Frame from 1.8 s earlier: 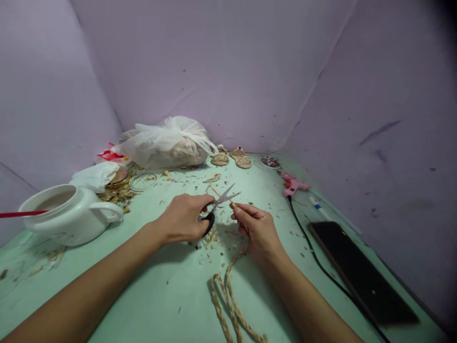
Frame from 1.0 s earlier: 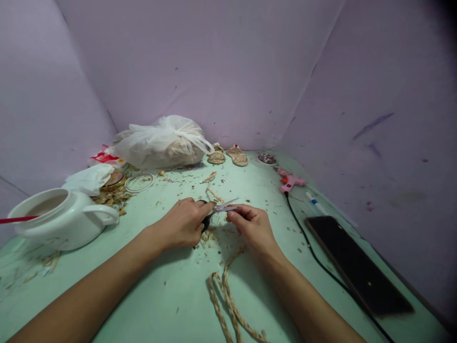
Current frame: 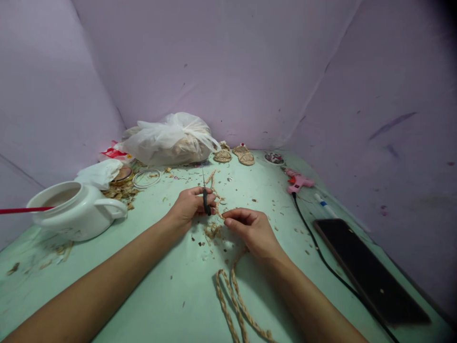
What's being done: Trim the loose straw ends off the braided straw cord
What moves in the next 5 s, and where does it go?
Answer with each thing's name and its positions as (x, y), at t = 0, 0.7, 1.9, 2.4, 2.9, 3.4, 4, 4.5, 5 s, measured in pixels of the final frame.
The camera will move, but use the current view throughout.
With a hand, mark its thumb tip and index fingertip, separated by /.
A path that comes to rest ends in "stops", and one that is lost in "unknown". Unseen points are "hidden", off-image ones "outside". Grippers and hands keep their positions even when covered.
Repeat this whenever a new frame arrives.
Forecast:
black-handled scissors: (205, 192) (219, 194) (225, 204) (217, 189) (210, 187) (223, 201) (223, 208) (220, 196) (222, 205)
braided straw cord: (243, 252) (244, 244) (249, 242) (249, 243) (249, 249) stops
left hand: (216, 197)/(210, 192) (210, 208)/(217, 196) (211, 218)/(221, 197) (210, 206)/(219, 193) (216, 204)/(216, 191) (215, 217)/(222, 203) (211, 223)/(223, 206) (210, 212)/(221, 204) (211, 219)/(220, 196)
right hand: (224, 221)/(223, 217) (238, 208)/(242, 199) (241, 204)/(251, 186) (240, 205)/(247, 189) (239, 217)/(232, 209) (239, 204)/(233, 201) (237, 210)/(234, 215) (241, 204)/(236, 202) (236, 206)/(231, 209)

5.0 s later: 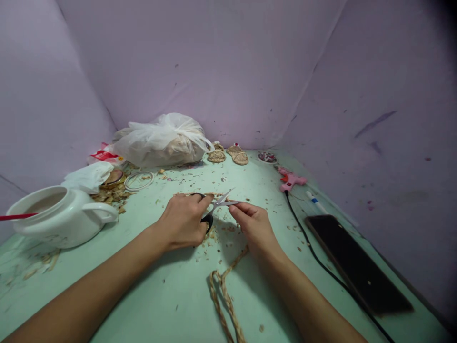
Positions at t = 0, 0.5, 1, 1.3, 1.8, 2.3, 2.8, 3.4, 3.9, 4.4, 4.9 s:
black-handled scissors: (215, 206) (215, 207) (211, 199) (205, 188) (163, 186) (159, 189) (159, 189) (159, 189) (159, 189) (162, 187) (182, 176)
braided straw cord: (245, 251) (245, 250) (245, 250) (245, 248) (239, 248) (236, 248) (219, 247) (219, 243) (221, 242) (230, 251) (234, 245)
left hand: (204, 220)/(214, 197) (198, 221)/(215, 206) (197, 212)/(208, 212) (197, 203)/(203, 197) (162, 187)/(159, 193) (216, 197)/(217, 207) (197, 185)/(198, 196) (197, 181)/(197, 191) (199, 181)/(198, 192) (157, 199)/(159, 197) (182, 186)/(182, 176)
right hand: (229, 206)/(224, 209) (228, 208)/(226, 211) (231, 202)/(225, 204) (231, 203)/(228, 209) (235, 202)/(233, 207) (231, 210)/(232, 213) (206, 226)/(197, 227) (206, 226)/(202, 233) (206, 223)/(201, 228) (219, 211)/(215, 213) (229, 205)/(223, 206)

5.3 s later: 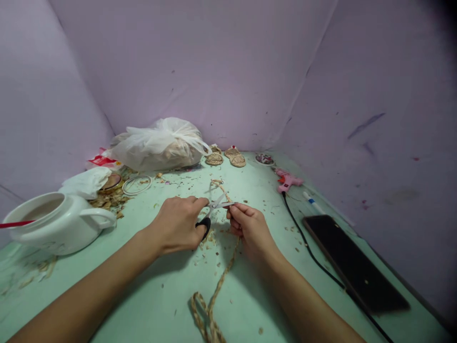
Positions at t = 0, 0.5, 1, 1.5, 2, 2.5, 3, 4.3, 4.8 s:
black-handled scissors: (211, 210) (210, 210) (210, 213) (205, 198) (211, 210) (203, 196) (206, 199) (206, 204) (210, 206)
braided straw cord: (236, 248) (238, 250) (237, 254) (237, 254) (239, 253) (238, 252) (243, 251) (255, 248) (247, 255)
left hand: (202, 223)/(208, 208) (194, 223)/(210, 214) (194, 228)/(206, 219) (192, 213)/(200, 214) (194, 224)/(209, 207) (192, 211)/(204, 204) (191, 213)/(203, 203) (193, 215)/(207, 196) (195, 216)/(210, 197)
right hand: (229, 207)/(227, 213) (226, 210)/(225, 217) (223, 215)/(224, 226) (224, 212)/(218, 213) (224, 215)/(220, 213) (227, 208)/(221, 210) (225, 211)/(224, 210) (230, 211)/(229, 204) (224, 211)/(221, 205)

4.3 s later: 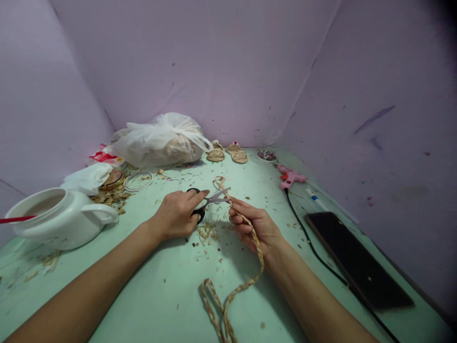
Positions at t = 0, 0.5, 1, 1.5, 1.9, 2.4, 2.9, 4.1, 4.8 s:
black-handled scissors: (208, 200) (211, 202) (205, 193) (209, 199) (214, 205) (213, 204) (206, 193) (204, 190) (216, 204)
braided straw cord: (257, 245) (249, 251) (250, 251) (253, 253) (250, 253) (251, 254) (252, 253) (250, 252) (244, 250)
left hand: (195, 212)/(208, 193) (196, 212)/(211, 193) (196, 208)/(210, 196) (197, 214)/(210, 194) (202, 219)/(214, 196) (198, 217)/(216, 203) (198, 209)/(209, 194) (196, 206)/(206, 197) (203, 219)/(214, 199)

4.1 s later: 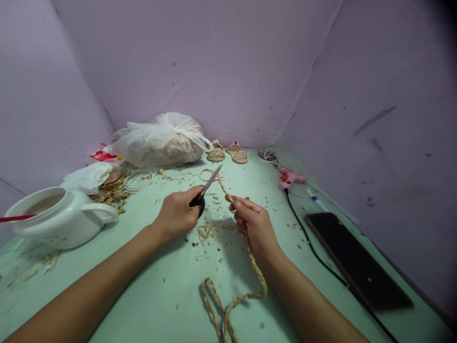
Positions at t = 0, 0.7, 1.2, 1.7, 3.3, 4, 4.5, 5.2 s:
black-handled scissors: (204, 190) (216, 203) (217, 206) (216, 207) hidden hidden (160, 197) (167, 189)
braided straw cord: (250, 252) (244, 250) (242, 252) (239, 252) (195, 239) (206, 243) (233, 248) (245, 249)
left hand: (196, 205)/(206, 197) (203, 219)/(214, 199) (204, 220)/(215, 196) (202, 224)/(217, 205) (170, 177)/(163, 180) (187, 182)/(181, 184) (204, 186)/(205, 192) (163, 203)/(166, 200)
right hand: (233, 200)/(228, 201) (234, 205)/(234, 202) (229, 208)/(229, 205) (228, 211)/(228, 209) (191, 248)/(203, 271) unknown

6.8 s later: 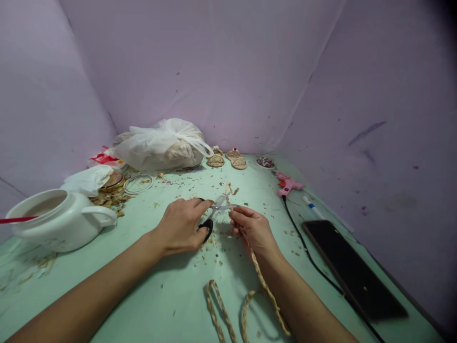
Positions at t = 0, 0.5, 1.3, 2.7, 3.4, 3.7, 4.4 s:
black-handled scissors: (214, 210) (215, 214) (209, 200) (209, 197) (210, 210) (214, 212) (204, 194)
left hand: (205, 225)/(214, 206) (205, 231)/(217, 211) (198, 214)/(208, 198) (197, 215)/(210, 202) (202, 222)/(211, 203) (205, 228)/(215, 206) (197, 212)/(207, 201)

